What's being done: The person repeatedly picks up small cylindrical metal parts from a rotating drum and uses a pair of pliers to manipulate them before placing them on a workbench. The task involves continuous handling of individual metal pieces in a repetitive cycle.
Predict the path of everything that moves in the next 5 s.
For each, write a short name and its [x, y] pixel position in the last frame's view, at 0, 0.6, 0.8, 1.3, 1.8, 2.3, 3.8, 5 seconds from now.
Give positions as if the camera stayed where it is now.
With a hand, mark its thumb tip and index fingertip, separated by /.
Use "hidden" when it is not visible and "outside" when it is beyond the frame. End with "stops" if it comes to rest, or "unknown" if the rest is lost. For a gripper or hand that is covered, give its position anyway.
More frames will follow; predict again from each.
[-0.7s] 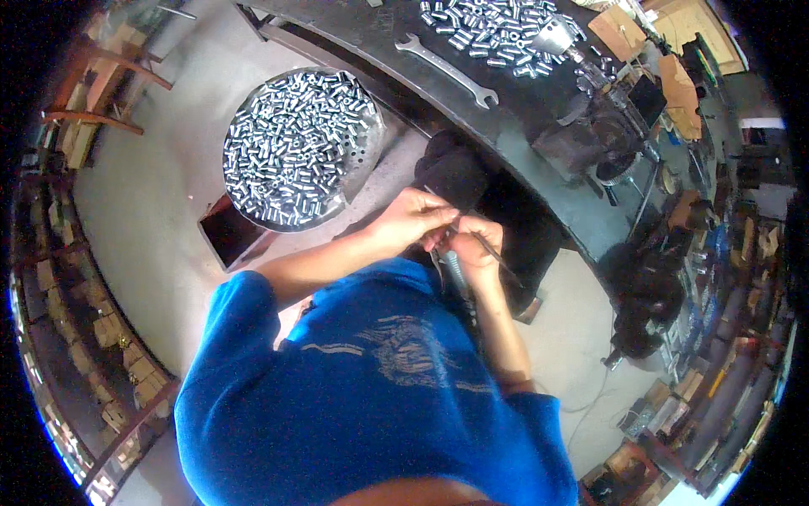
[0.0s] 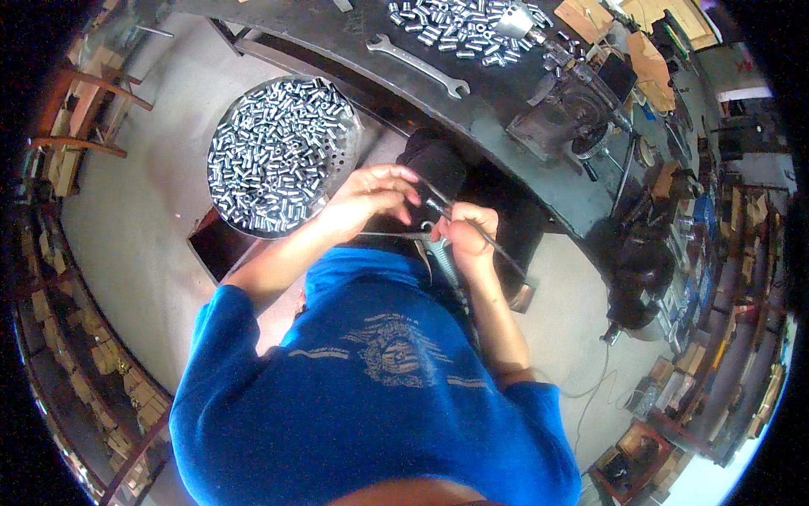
long thin metal file: [471, 225] [463, 214] [468, 217] [467, 220] [493, 232] hidden [465, 235] [469, 239]
short metal plug gauge: [441, 209] [442, 209] [442, 210] [442, 210] [481, 237] hidden [436, 216] [442, 242]
small cylindrical metal part: [429, 200] [440, 205] [444, 204] hidden hidden hidden hidden hidden
small cylindrical metal part: hidden hidden hidden hidden hidden hidden [397, 195] [385, 176]
left hand: [403, 192]/[415, 182] [425, 193]/[444, 197] [424, 192]/[445, 193] [316, 172]/[325, 166] [312, 175]/[313, 169] [319, 173]/[316, 168] [388, 179]/[400, 192] [385, 181]/[390, 165]
right hand: [448, 221]/[456, 238] [456, 221]/[469, 234] [459, 221]/[472, 234] [453, 227]/[466, 238] [493, 261]/[511, 271] [703, 349]/[699, 334] [443, 243]/[455, 248] [453, 259]/[475, 271]

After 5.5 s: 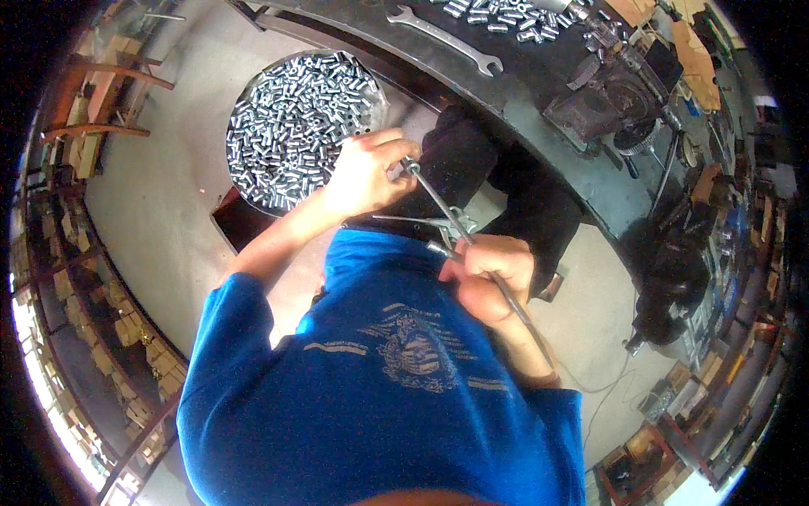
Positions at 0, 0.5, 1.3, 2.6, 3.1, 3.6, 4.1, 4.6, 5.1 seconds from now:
long thin metal file: [484, 258] [499, 242] [492, 233] [544, 267] [518, 243] [519, 244] [503, 232] [481, 212] [471, 226]
short metal plug gauge: [442, 252] [468, 238] [450, 212] [505, 233] [495, 229] [492, 232] [474, 221] [449, 199] [443, 203]
small cylindrical metal part: [410, 166] [407, 138] [434, 156] outside hidden hidden hidden hidden hidden
small cylindrical metal part: hidden hidden hidden hidden hidden hidden [379, 143] [416, 187] [427, 195]
left hand: [407, 176]/[411, 158] [404, 144]/[405, 132] [424, 162]/[438, 146] outside [313, 86]/[321, 76] [369, 127]/[354, 124] [376, 156]/[379, 139] [404, 168]/[423, 190] [428, 181]/[431, 192]
right hand: [455, 279]/[479, 282] [470, 273]/[496, 270] [461, 244]/[483, 243] [504, 248]/[523, 272] [501, 244]/[510, 268] [501, 243]/[506, 267] [475, 234]/[496, 255] [455, 225]/[478, 235] [432, 234]/[471, 236]

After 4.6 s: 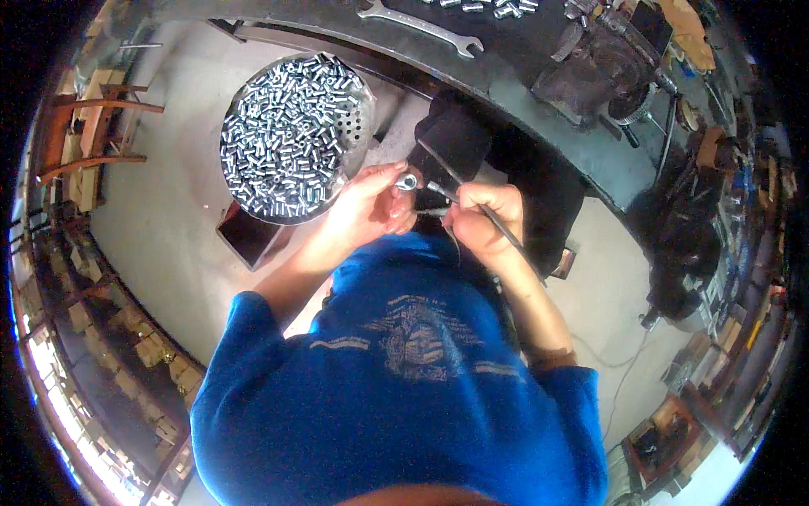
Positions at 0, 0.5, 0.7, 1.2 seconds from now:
long thin metal file: [477, 200] [467, 216] [472, 210] [489, 210]
small cylindrical metal part: [407, 182] [420, 189] [428, 183] [423, 176]
left hand: [392, 164]/[414, 184] [419, 175]/[424, 185] [420, 181]/[431, 177] [418, 166]/[429, 178]
right hand: [451, 217]/[476, 224] [427, 230]/[468, 226] [432, 219]/[468, 224] [453, 225]/[485, 225]

